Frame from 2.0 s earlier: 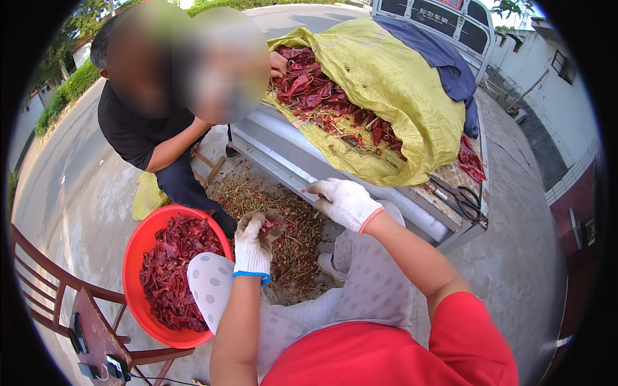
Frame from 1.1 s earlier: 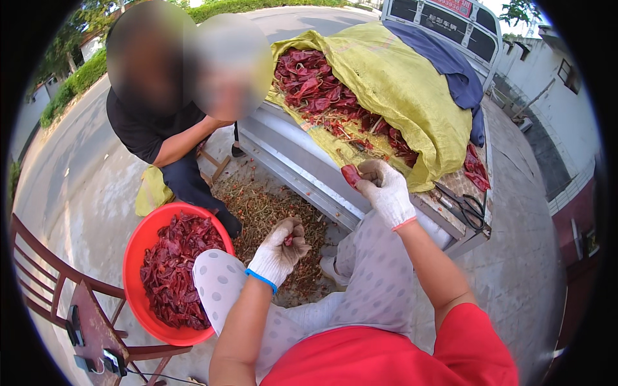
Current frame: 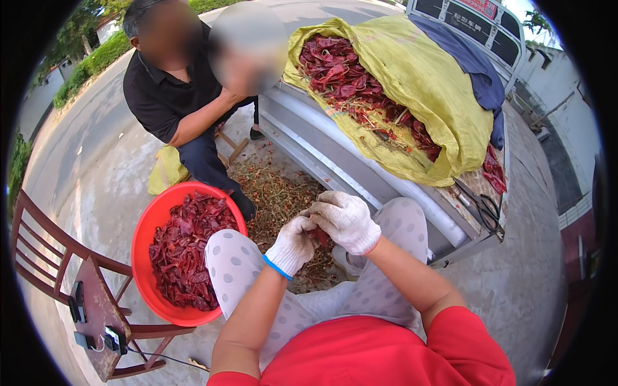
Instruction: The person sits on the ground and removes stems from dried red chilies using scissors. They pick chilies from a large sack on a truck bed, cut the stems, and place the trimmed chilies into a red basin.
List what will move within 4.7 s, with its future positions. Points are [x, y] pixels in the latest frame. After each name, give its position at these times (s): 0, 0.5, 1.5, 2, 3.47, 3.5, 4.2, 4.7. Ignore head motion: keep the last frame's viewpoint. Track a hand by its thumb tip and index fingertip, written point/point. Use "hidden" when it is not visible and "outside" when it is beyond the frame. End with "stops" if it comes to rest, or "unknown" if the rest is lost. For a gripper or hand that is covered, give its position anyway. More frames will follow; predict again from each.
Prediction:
dried red chili: [320, 234] [318, 232] [313, 239] [313, 221] hidden hidden hidden hidden
bunch of dried red chilies: hidden hidden hidden hidden [334, 162] [327, 174] [308, 235] [313, 229]
left hand: [307, 227]/[318, 214] [313, 230]/[319, 215] [320, 222]/[321, 220] [315, 227]/[316, 219] [259, 198]/[267, 192] [270, 197]/[272, 188] [315, 223]/[316, 211] [311, 232]/[315, 223]
right hand: [316, 221]/[313, 212] [321, 206]/[317, 213] [321, 208]/[316, 214] [323, 185]/[317, 192] [356, 157]/[352, 149] [341, 175]/[339, 166] [314, 209]/[314, 210] [312, 213]/[312, 216]

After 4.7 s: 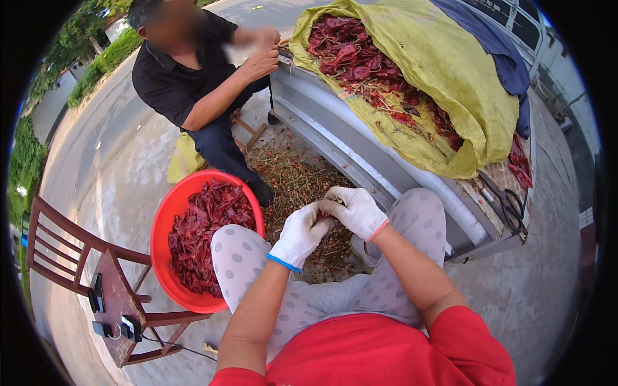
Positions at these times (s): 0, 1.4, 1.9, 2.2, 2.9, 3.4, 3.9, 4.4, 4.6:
bunch of dried red chilies: [325, 221] [300, 203] [308, 211] [309, 213] [310, 211] [310, 209] [310, 211] [301, 210] [269, 207]
left hand: [324, 223]/[329, 214] [304, 200]/[309, 197] [316, 219]/[310, 207] [324, 221]/[315, 207] [325, 221]/[317, 206] [328, 213]/[323, 198] [322, 216]/[323, 208] [309, 208]/[307, 199] [257, 187]/[264, 190]
right hand: [322, 205]/[324, 207] [322, 199]/[315, 198] [321, 209]/[324, 192] [323, 208]/[315, 199] [327, 215]/[321, 206] [326, 207]/[323, 201] [330, 199]/[325, 199] [352, 175]/[354, 166] [381, 132]/[380, 128]

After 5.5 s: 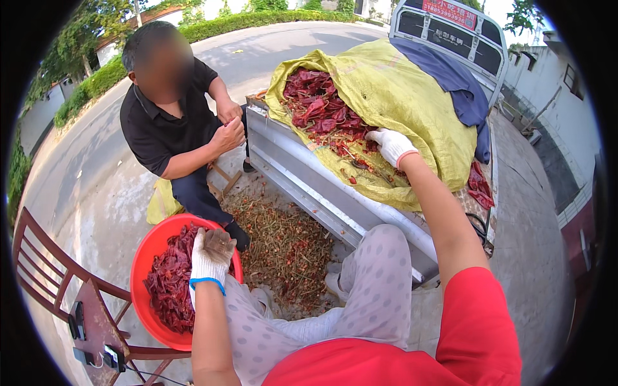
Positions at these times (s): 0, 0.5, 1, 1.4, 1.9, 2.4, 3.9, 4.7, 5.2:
dried red chili: hidden hidden hidden hidden hidden hidden hidden [338, 230] [320, 291]
large yellow woven sack: [386, 114] [386, 114] [386, 114] [386, 114] [386, 114] [386, 114] [378, 113] [385, 159] [385, 159]
left hand: [198, 229]/[211, 230] [245, 229]/[248, 224] [274, 237]/[271, 223] [293, 244]/[298, 237] [294, 244]/[300, 242] [277, 235]/[287, 229] [318, 272]/[314, 263] [320, 238]/[331, 235] [270, 234]/[274, 232]
right hand: [382, 144]/[368, 137] [374, 147]/[370, 142] [337, 171]/[336, 174] [289, 234]/[290, 232] [314, 240]/[315, 232] [474, 232]/[479, 220] [409, 160]/[405, 147] [388, 180]/[386, 171] [311, 250]/[310, 248]

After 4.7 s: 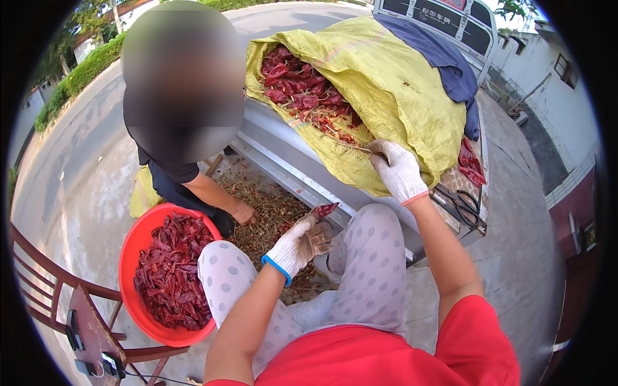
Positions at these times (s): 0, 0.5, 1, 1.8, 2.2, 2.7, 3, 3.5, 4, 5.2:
dried red chili: [323, 210] [308, 274] [308, 274] [308, 274] [308, 274] hidden hidden hidden hidden [266, 222]
dried red chili: hidden hidden hidden hidden [265, 234] [264, 251] [273, 248] [276, 250] [246, 243] [251, 224]
left hand: [305, 220]/[317, 216] [253, 219]/[257, 216] [254, 238]/[249, 230] [277, 257]/[268, 230] [278, 233]/[268, 229] [282, 252]/[274, 243] [280, 255]/[279, 254] [281, 250]/[278, 251] [259, 245]/[257, 244] [265, 220]/[262, 218]
right hand: [374, 157]/[372, 148] [297, 232]/[296, 231] [323, 261]/[320, 255] [274, 244]/[279, 247] [270, 216]/[267, 217] [272, 250]/[270, 245] [271, 236]/[269, 241] [272, 221]/[271, 227] [306, 281]/[315, 273] [273, 232]/[273, 227]

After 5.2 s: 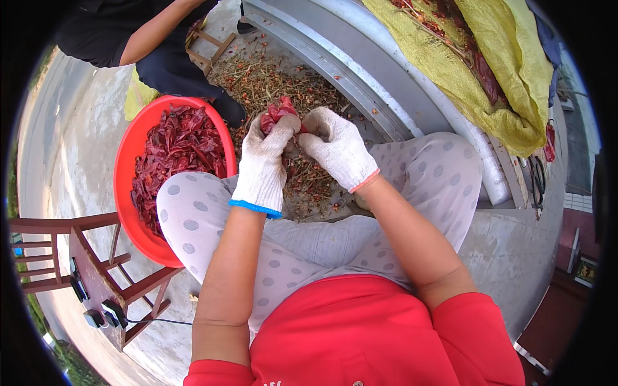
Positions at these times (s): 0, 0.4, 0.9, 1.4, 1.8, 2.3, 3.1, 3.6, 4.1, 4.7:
dried red chili: [290, 116] [290, 129] [296, 147] [320, 145] [332, 151] [316, 145] [324, 151] [295, 138] [287, 137] [293, 136]
dried red chili: [269, 122] [280, 134] hidden hidden hidden hidden hidden hidden hidden hidden
dried red chili: hidden hidden hidden hidden hidden hidden hidden hidden [476, 64] [457, 53]
large yellow woven sack: [478, 53] [478, 53] [478, 53] [478, 53] [478, 53] [478, 53] [478, 53] [478, 53] outside outside
left hand: [292, 117]/[286, 113] [307, 141]/[297, 123] [311, 157]/[311, 125] [323, 161]/[320, 140] [334, 161]/[335, 141] [335, 145]/[317, 123] [333, 151]/[329, 139] [308, 137]/[305, 125] [311, 142]/[300, 133] [317, 137]/[314, 126]
right hand: [301, 135]/[302, 127] [310, 161]/[311, 153] [309, 160]/[307, 146] [334, 119]/[331, 123] [342, 134]/[338, 131] [332, 137]/[335, 134] [338, 122]/[334, 124] [345, 84]/[345, 74] [505, 55]/[508, 49] [467, 54]/[463, 49]

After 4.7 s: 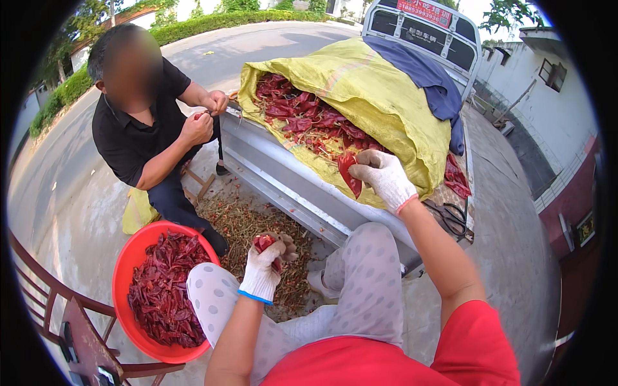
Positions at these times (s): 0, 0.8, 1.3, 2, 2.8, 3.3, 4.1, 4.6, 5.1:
dried red chili: [266, 244] [269, 244] [279, 251] [225, 249] hidden hidden hidden hidden hidden
dried red chili: [350, 173] [275, 243] [286, 247] [239, 252] hidden hidden hidden hidden hidden
dried red chili: hidden hidden hidden hidden hidden [384, 130] [279, 238] [280, 249] [284, 261]
left hand: [280, 246]/[278, 240] [294, 251]/[279, 231] [296, 256]/[291, 243] [238, 250]/[230, 238] [215, 241]/[197, 218] [293, 280]/[288, 255] [277, 249]/[281, 241] [280, 258]/[286, 247] [286, 266]/[290, 253]
right hand: [353, 171]/[355, 167] [287, 246]/[282, 238] [291, 235]/[290, 240] [284, 216]/[282, 200] [410, 173]/[404, 159] [379, 140]/[387, 137] [299, 247]/[296, 225] [290, 247]/[283, 237] [291, 259]/[286, 250]

